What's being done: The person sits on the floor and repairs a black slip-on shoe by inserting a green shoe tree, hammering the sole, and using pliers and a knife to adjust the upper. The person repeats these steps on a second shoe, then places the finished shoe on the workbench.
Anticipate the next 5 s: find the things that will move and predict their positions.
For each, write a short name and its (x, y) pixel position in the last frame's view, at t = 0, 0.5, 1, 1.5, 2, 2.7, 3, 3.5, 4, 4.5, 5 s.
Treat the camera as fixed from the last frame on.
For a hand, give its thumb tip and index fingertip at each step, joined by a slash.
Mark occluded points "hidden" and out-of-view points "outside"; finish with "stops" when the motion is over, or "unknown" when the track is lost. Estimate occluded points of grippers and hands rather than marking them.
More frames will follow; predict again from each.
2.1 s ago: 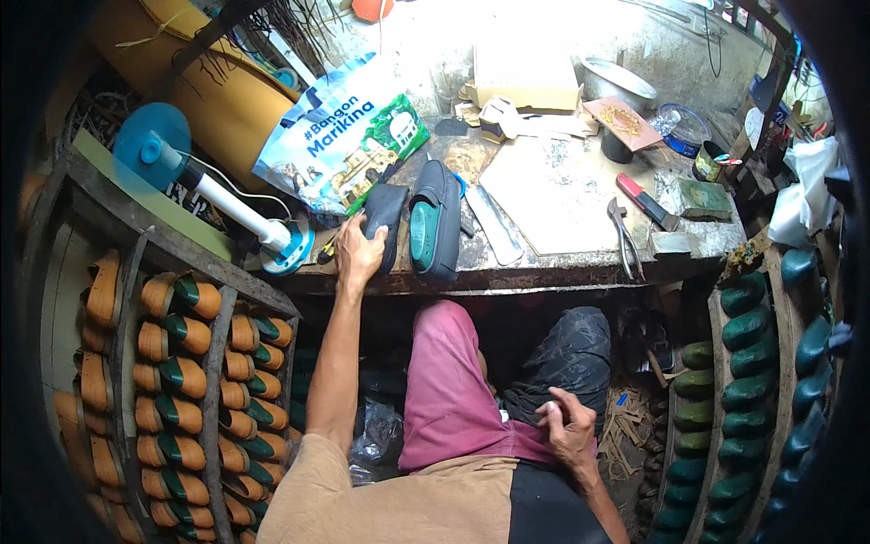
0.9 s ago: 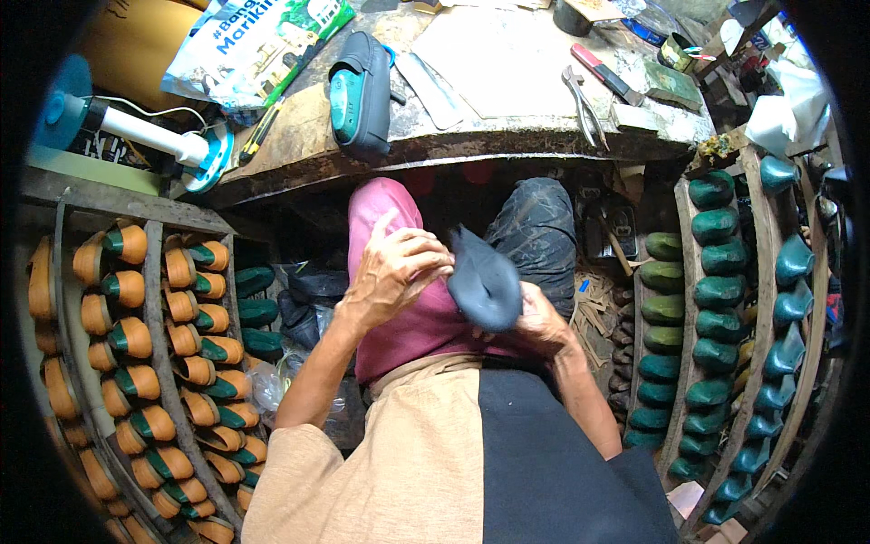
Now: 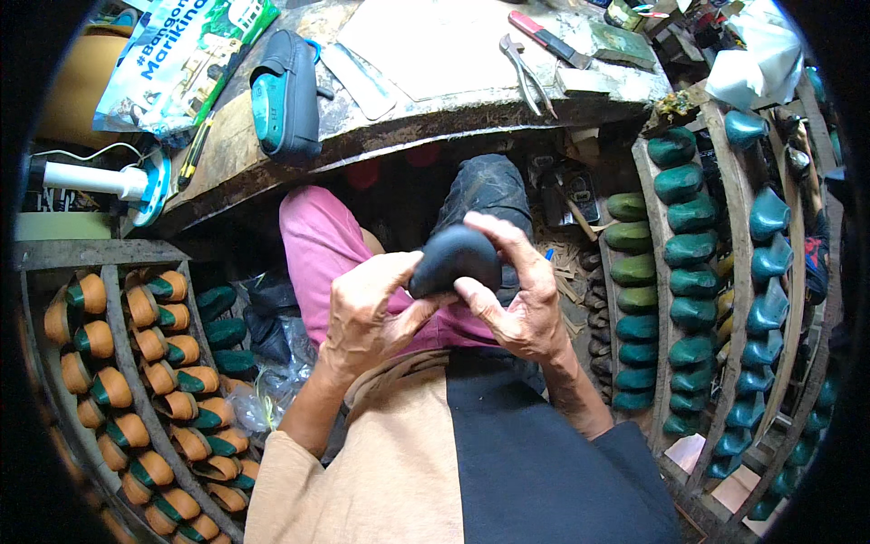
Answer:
black leather shoe upper: (455, 264) (420, 265) (424, 274) (410, 268) (397, 274) (399, 268) (400, 264) (387, 267) stops
left hand: (440, 299)/(431, 256) (411, 265)/(408, 264) (417, 276)/(420, 272) (414, 262)/(376, 224) (408, 280)/(361, 232) (394, 294)/(376, 230) (397, 276)/(372, 234) (389, 276)/(364, 230) (393, 265)/(369, 226) (385, 253)/(357, 222) (367, 244)/(343, 215)
right hand: (463, 284)/(472, 225) (450, 298)/(441, 229) (459, 279)/(447, 214) (442, 283)/(425, 225) (429, 297)/(406, 243) (419, 295)/(397, 243) (416, 288)/(395, 242) (400, 298)/(367, 257) (415, 297)/(397, 237) (422, 277)/(401, 223) (407, 271)/(395, 234)

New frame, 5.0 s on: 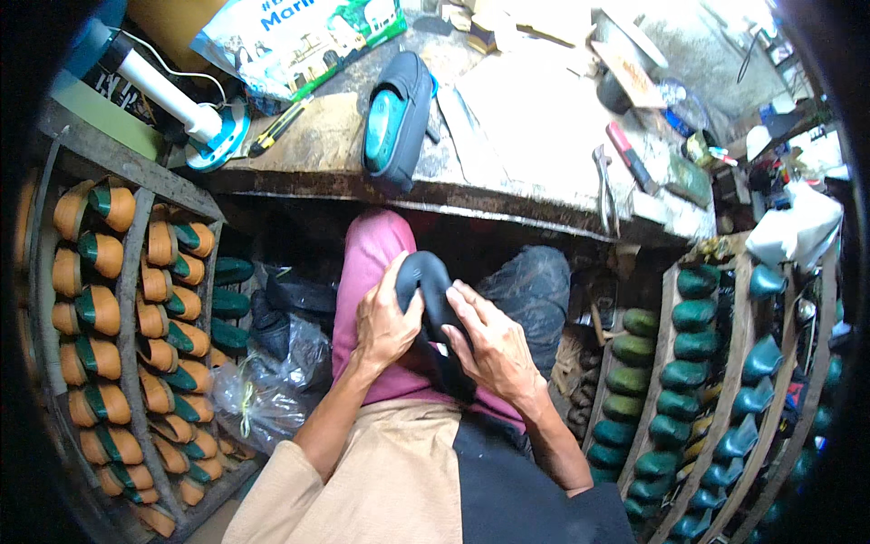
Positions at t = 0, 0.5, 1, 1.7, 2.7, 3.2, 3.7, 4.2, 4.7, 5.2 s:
black leather shoe upper: (434, 316) (438, 294) (439, 286) (430, 279) (475, 304) (474, 311) (494, 317) stops
black loafer on a green last: (397, 122) (397, 122) (398, 114) (370, 127) stops
scissors with orange and blue handles: (434, 83) (434, 83) (434, 83) (434, 77) (501, 365) (482, 371) (489, 371) stops
left hand: (419, 289)/(406, 254) (421, 266)/(416, 227) (432, 268)/(412, 221) (423, 265)/(404, 221) (464, 284)/(452, 238) (464, 328)/(451, 248) (482, 348)/(472, 257) (478, 346)/(475, 258) (480, 347)/(479, 260) (473, 345)/(475, 261)
right hand: (451, 329)/(454, 293) (535, 170)/(531, 152) (383, 120)/(435, 90) (416, 84)/(430, 75) (481, 366)/(473, 338) (474, 381)/(468, 368) (476, 382)/(479, 363) (477, 379)/(478, 373) stops

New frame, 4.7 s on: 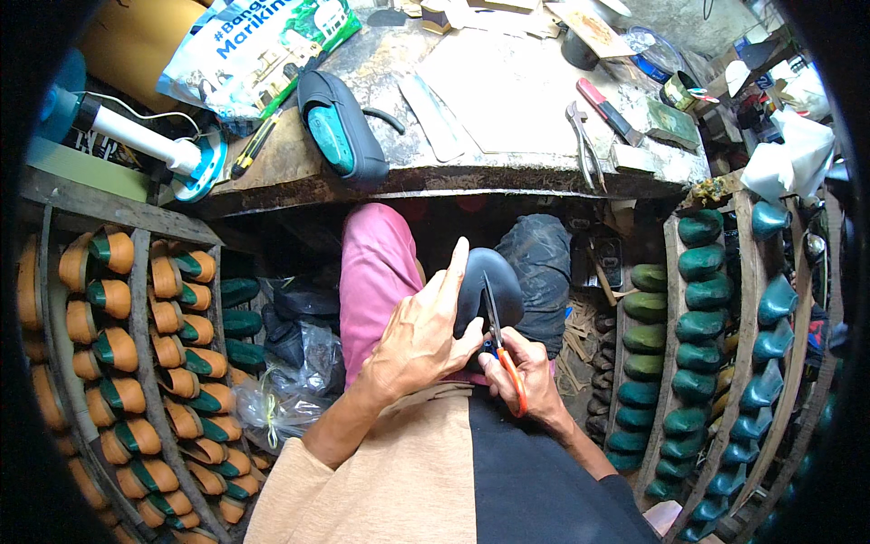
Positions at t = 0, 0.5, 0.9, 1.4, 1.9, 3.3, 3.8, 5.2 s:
black leather shoe upper: (488, 294) (479, 292) (423, 269) (406, 267) (429, 282) (497, 300) (479, 309) (476, 293)
scissors with orange and blue handles: (500, 347) (496, 348) (536, 316) (466, 53) (435, 58) stops
left hand: (477, 323)/(460, 237) (470, 322)/(457, 239) (416, 250)/(390, 209) (420, 235)/(401, 202) (440, 239)/(425, 202) (467, 248)/(470, 224) (457, 248)/(460, 226) (473, 242)/(465, 220)
right hand: (480, 358)/(480, 344) (477, 353)/(477, 349) (511, 310)/(530, 284) (464, 62)/(472, 52) (501, 167)/(496, 158) unknown

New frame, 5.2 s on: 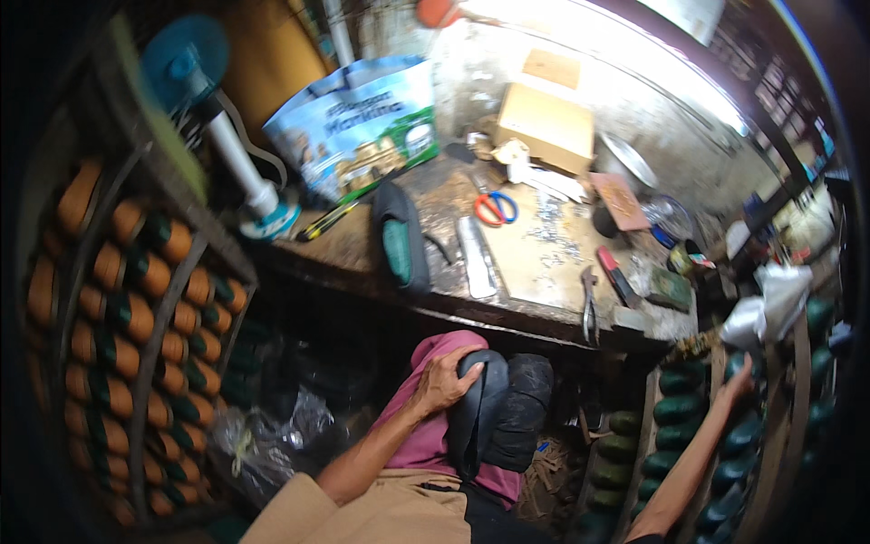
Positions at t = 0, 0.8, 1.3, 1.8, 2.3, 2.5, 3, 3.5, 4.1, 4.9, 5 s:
black leather shoe upper: (477, 405) (497, 389) (491, 399) (491, 399) (491, 399) (491, 399) (491, 399) (491, 399) (491, 399) (473, 409) (473, 407)
green shoe last with tan insole: (739, 367) (519, 427) (450, 458) (458, 454) (467, 459) (497, 432) (530, 425) (522, 425) (523, 427) (520, 430) (519, 434)
left hand: (481, 366)/(479, 347) (485, 367)/(485, 346) (433, 368)/(439, 362) (417, 360)/(447, 374) (430, 376)/(448, 387) (471, 335)/(479, 336) (450, 508)/(446, 452) (440, 540)/(516, 485) (406, 512)/(468, 460) (501, 354)/(491, 340) (485, 357)/(479, 344)
right hand: (748, 354)/(744, 363) (576, 463)/(552, 427) (492, 472)/(462, 449) (505, 467)/(465, 459) (507, 495)/(454, 470) (526, 496)/(487, 461) (555, 462)/(506, 444) (546, 460)/(498, 440) (549, 462)/(499, 440) (539, 470)/(493, 448) (538, 474)/(495, 454)

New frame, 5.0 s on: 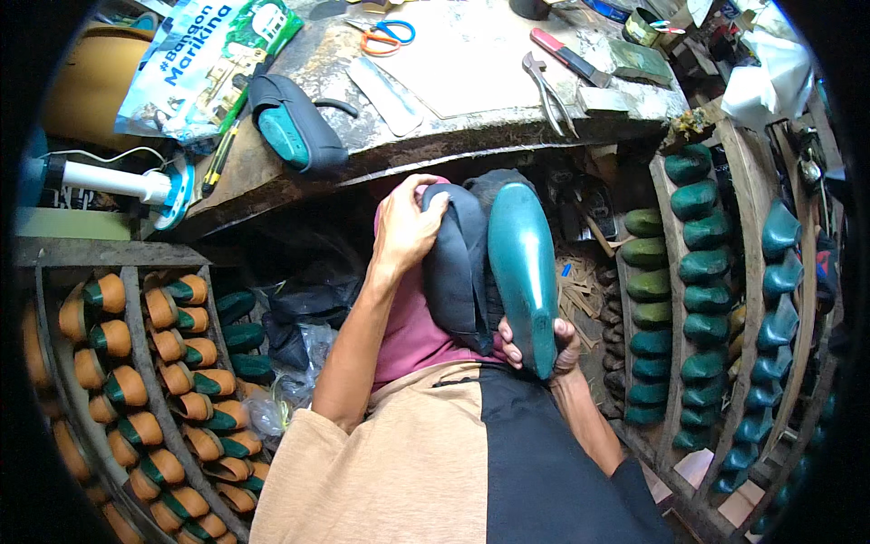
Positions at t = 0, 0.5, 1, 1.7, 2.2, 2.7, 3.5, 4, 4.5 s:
black leather shoe upper: (455, 265) (433, 267) (446, 264) (443, 289) (426, 259) (425, 267) (463, 222) (470, 207) (469, 218)
green shoe last with tan insole: (523, 277) (509, 331) (477, 345) (503, 315) (484, 283) (465, 288) (461, 291) (465, 273) (466, 274)
left hand: (446, 200)/(435, 188) (425, 229)/(400, 211) (443, 236)/(440, 221) (440, 257)/(426, 249) (426, 227)/(400, 249) (414, 216)/(411, 229) (448, 205)/(448, 159) (470, 192)/(471, 141) (457, 181)/(459, 153)
right hand: (564, 322)/(507, 310) (530, 382)/(529, 314) (500, 403)/(503, 326) (525, 361)/(535, 296) (532, 342)/(512, 290) (498, 358)/(487, 296) (494, 301)/(515, 249) (497, 260)/(514, 215) (493, 265)/(506, 227)

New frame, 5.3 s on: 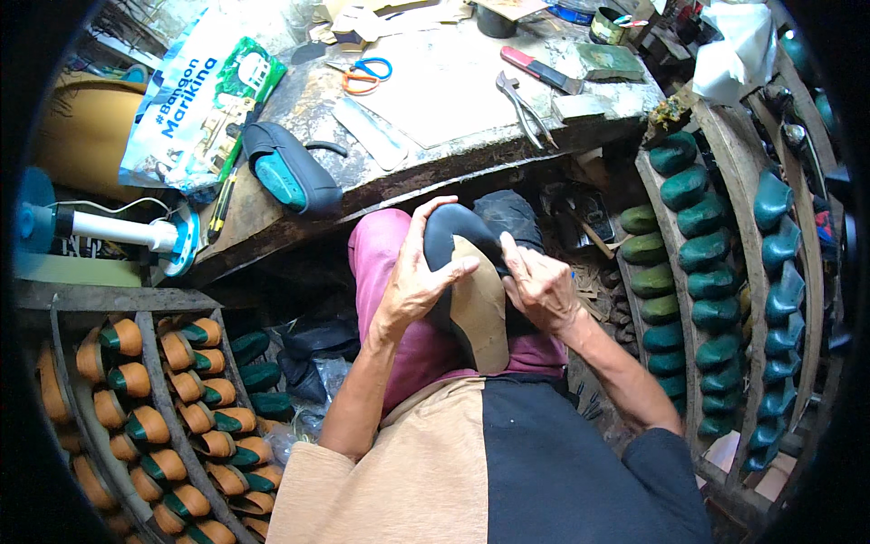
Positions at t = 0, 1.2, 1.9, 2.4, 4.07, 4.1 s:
black leather shoe upper: (462, 258) (463, 247) (462, 272) (444, 281) (484, 303) (485, 304)
green shoe last with tan insole: (478, 302) (485, 293) (483, 301) (473, 296) (513, 330) (514, 331)
left hand: (474, 259)/(452, 202) (482, 240)/(439, 188) (473, 223)/(482, 222) (404, 219)/(417, 210) (396, 242)/(426, 214) (402, 242)/(428, 216)
right hand: (510, 274)/(507, 238) (494, 233)/(493, 220) (510, 284)/(500, 267) (491, 362)/(502, 314) (574, 328)/(528, 337) (569, 333)/(518, 346)

